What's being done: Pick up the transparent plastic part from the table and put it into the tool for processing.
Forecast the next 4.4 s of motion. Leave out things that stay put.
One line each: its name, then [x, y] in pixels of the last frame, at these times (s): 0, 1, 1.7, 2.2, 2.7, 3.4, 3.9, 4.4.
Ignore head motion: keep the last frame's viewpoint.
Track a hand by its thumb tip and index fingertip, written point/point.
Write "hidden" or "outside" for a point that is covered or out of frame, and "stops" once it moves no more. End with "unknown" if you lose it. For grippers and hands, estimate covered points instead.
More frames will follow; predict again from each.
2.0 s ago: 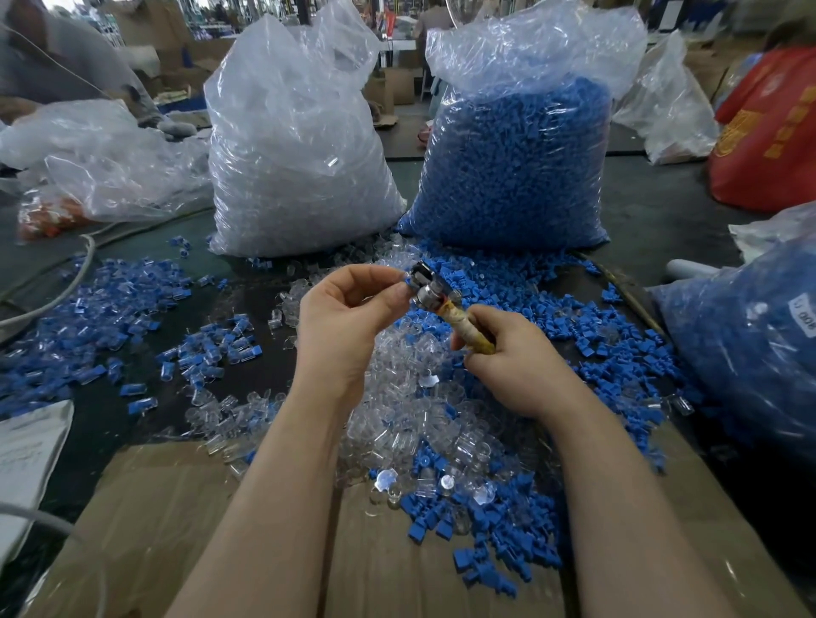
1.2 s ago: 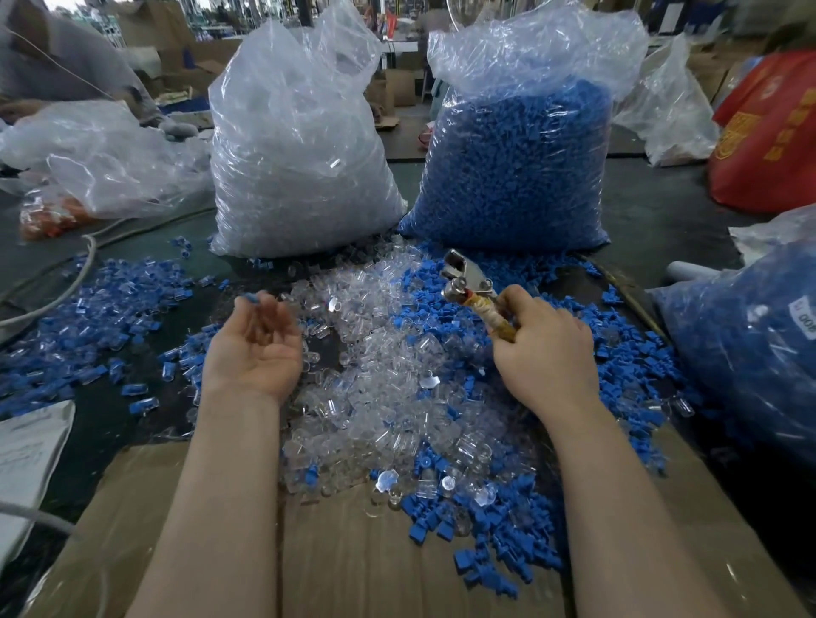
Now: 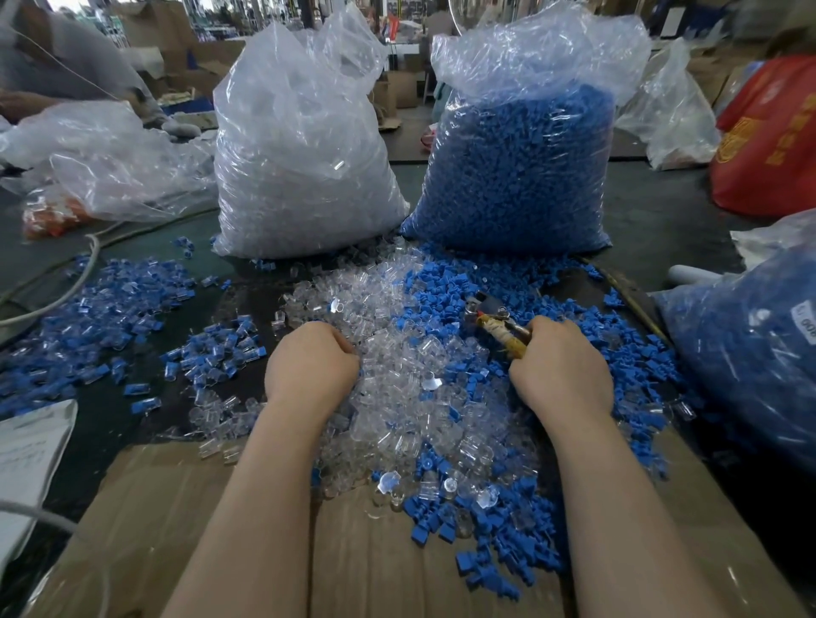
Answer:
metal pliers with taped handle: [497, 329] [502, 258] [496, 258] [479, 263] [471, 265] [466, 271] [462, 274] [464, 292]
small transparent plastic part: hidden [425, 303] [439, 301] [434, 295] [432, 295] [431, 296] [434, 298] [413, 271]
left hand: [343, 358]/[351, 365] [430, 313]/[426, 293] [429, 305]/[445, 296] [438, 308]/[442, 289] [437, 306]/[436, 287] [434, 306]/[434, 288] [432, 307]/[433, 292] [409, 283]/[403, 266]
right hand: [523, 353]/[532, 343] [461, 293]/[467, 296] [454, 294]/[461, 299] [446, 296]/[450, 299] [444, 298]/[450, 303] [443, 302]/[447, 306] [444, 307]/[446, 310] [452, 332]/[454, 326]

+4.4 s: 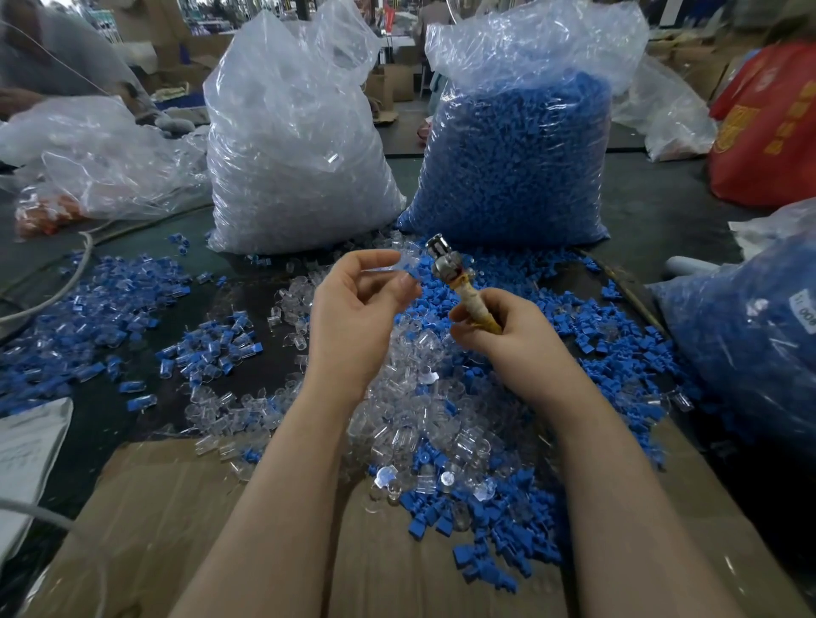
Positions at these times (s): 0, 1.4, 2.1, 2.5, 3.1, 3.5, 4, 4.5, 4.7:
metal pliers with taped handle: [462, 285] [460, 301] [514, 315] [503, 325] [497, 302] [493, 274] [494, 254] [472, 263] [464, 267]
small transparent plastic part: [409, 264] [357, 273] hidden hidden hidden hidden hidden hidden hidden
left hand: [406, 276]/[399, 259] [353, 280]/[363, 275] [205, 319]/[212, 305] [337, 321]/[338, 311] [346, 344]/[341, 332] [378, 303]/[377, 297] [436, 312]/[427, 294] [437, 307]/[442, 283] [435, 306]/[443, 280]
right hand: [450, 325]/[452, 319] [471, 338]/[472, 324] [536, 344]/[545, 341] [524, 353]/[536, 349] [513, 329]/[526, 332] [488, 309]/[484, 296] [454, 293]/[470, 281] [442, 300]/[462, 288] [439, 297]/[462, 292]

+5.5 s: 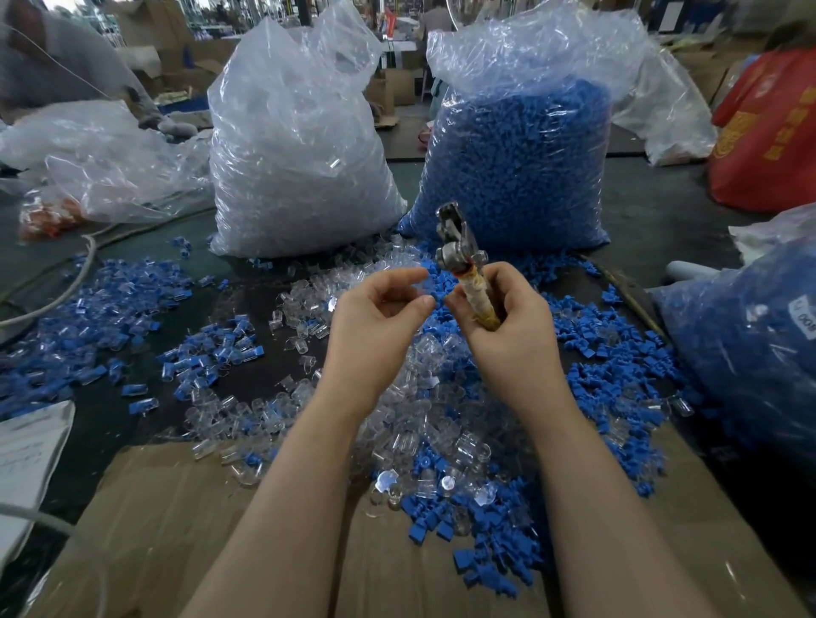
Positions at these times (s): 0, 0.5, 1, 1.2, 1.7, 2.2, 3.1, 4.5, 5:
metal pliers with taped handle: [468, 271] [465, 294] [455, 281] [454, 283] [458, 284] [446, 307] [447, 316] [512, 329] [507, 319]
small transparent plastic part: [422, 288] [409, 266] [432, 294] [432, 295] [410, 272] [404, 274] [406, 282] hidden hidden
left hand: [430, 298]/[431, 271] [415, 290]/[405, 263] [431, 303]/[439, 290] [434, 305]/[439, 291] [419, 293]/[408, 268] [405, 290]/[392, 261] [402, 297]/[403, 270] [273, 300]/[275, 300] [308, 353]/[323, 353]
right hand: [448, 297]/[464, 303] [457, 321]/[468, 328] [438, 309]/[447, 312] [442, 314]/[450, 314] [442, 313]/[450, 317] [438, 339]/[450, 336] [459, 348]/[456, 339] [526, 356]/[543, 346] [526, 349]/[538, 352]

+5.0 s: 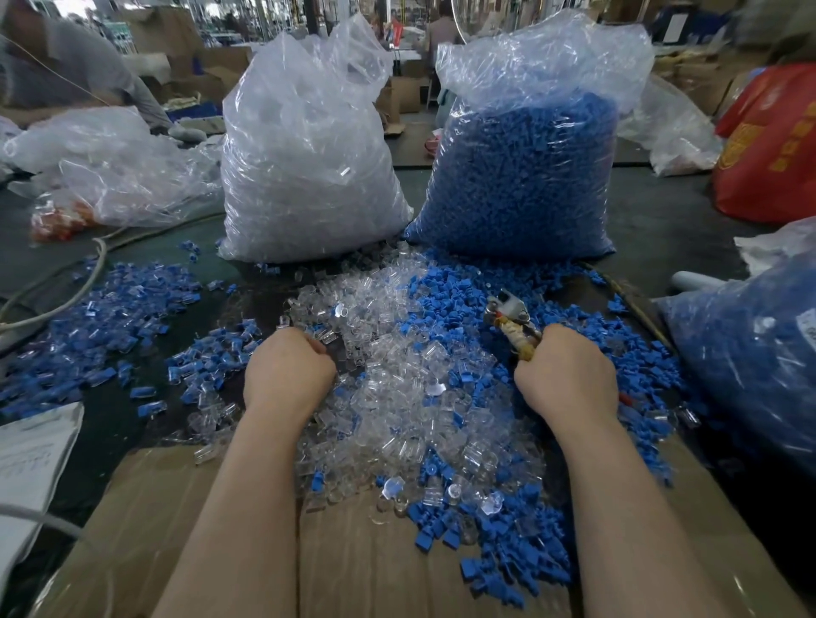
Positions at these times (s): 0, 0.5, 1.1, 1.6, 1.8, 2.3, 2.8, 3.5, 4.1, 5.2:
metal pliers with taped handle: [513, 327] [501, 277] [498, 274] [483, 279] [483, 278] [469, 283] [469, 283] [456, 314] [454, 319] [532, 325]
small transparent plastic part: hidden [421, 311] [445, 303] [445, 303] [446, 300] [438, 299] [438, 299] [413, 273] [420, 281] hidden
left hand: [314, 358]/[329, 359] [428, 335]/[430, 302] [448, 309]/[446, 297] [442, 316]/[442, 295] [441, 313]/[441, 297] [443, 313]/[438, 292] [443, 313]/[439, 291] [414, 290]/[407, 269] [418, 296]/[415, 273] [207, 344]/[221, 319]
right hand: [531, 357]/[544, 361] [479, 309]/[483, 314] [462, 299]/[469, 307] [454, 303]/[461, 312] [455, 302]/[461, 312] [450, 309]/[454, 319] [449, 308]/[454, 324] [450, 348]/[455, 342] [467, 356]/[458, 352] [546, 355]/[563, 347]

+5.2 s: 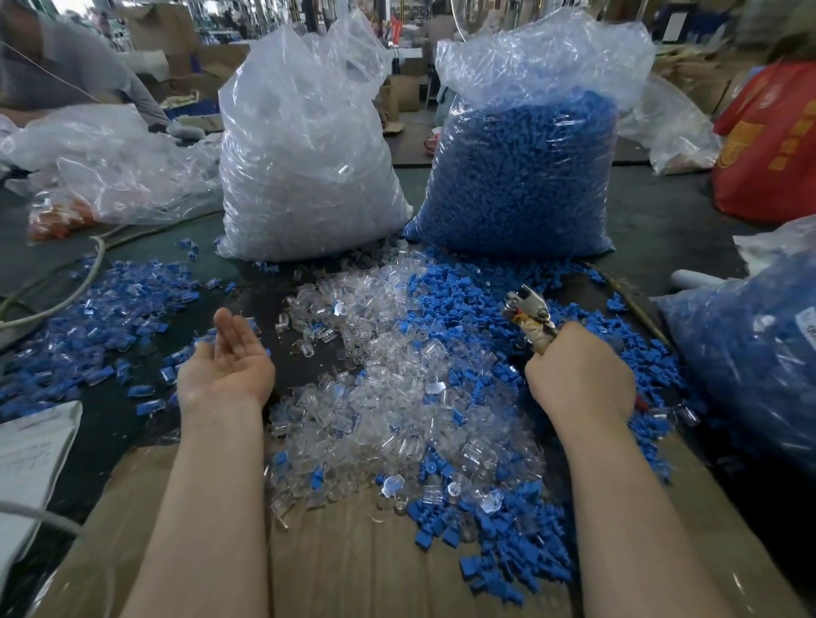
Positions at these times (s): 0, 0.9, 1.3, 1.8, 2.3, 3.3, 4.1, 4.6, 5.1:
metal pliers with taped handle: [532, 324] [507, 334] [510, 336] [504, 320] [479, 303] [475, 292] [470, 293] [467, 292] [477, 283]
small transparent plastic part: hidden hidden hidden hidden hidden [419, 307] [434, 311] [436, 310] [429, 299]
left hand: [205, 343]/[219, 318] [325, 348]/[316, 339] [342, 342]/[337, 336] [343, 341]/[344, 343] [366, 341]/[363, 341] [425, 322]/[423, 298] [435, 320]/[443, 297] [441, 321]/[445, 294] [432, 310]/[433, 289]
right hand: [545, 354]/[562, 346] [528, 356]/[531, 350] [531, 363]/[540, 363] [519, 344]/[531, 346] [478, 328]/[490, 322] [452, 312]/[466, 326] [447, 318]/[454, 325] [444, 318]/[450, 321] [452, 307]/[451, 316]

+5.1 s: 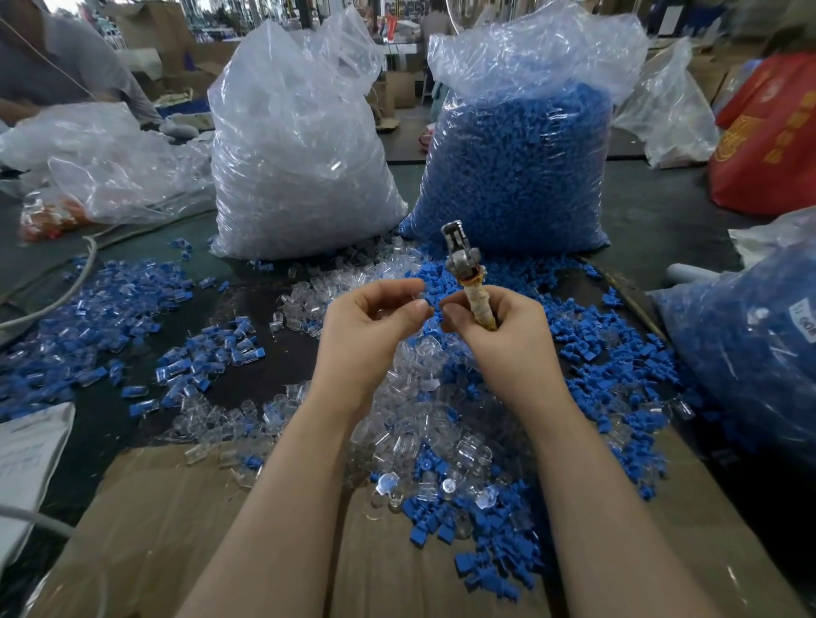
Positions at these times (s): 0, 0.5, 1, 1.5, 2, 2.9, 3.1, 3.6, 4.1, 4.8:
metal pliers with taped handle: [471, 279] [463, 279] [458, 306] [447, 314] [447, 318] [525, 316] [518, 328] [497, 332] [525, 327] [501, 311]
small transparent plastic part: [422, 296] [429, 295] [405, 274] [410, 287] [413, 290] hidden hidden hidden hidden hidden
left hand: [426, 307]/[426, 286] [429, 306]/[429, 288] [406, 291]/[392, 265] [411, 295]/[397, 264] [418, 297]/[400, 267] [197, 342]/[216, 316] [247, 301]/[253, 295] [326, 344]/[329, 337] [323, 325]/[326, 322] [388, 320]/[383, 296]
right hand: [446, 304]/[445, 312] [437, 301]/[443, 309] [446, 330]/[453, 329] [440, 345]/[448, 337] [465, 351]/[454, 346] [537, 342]/[553, 328] [529, 354]/[551, 336] [516, 352]/[523, 346] [540, 357]/[562, 333] [508, 324]/[518, 331]

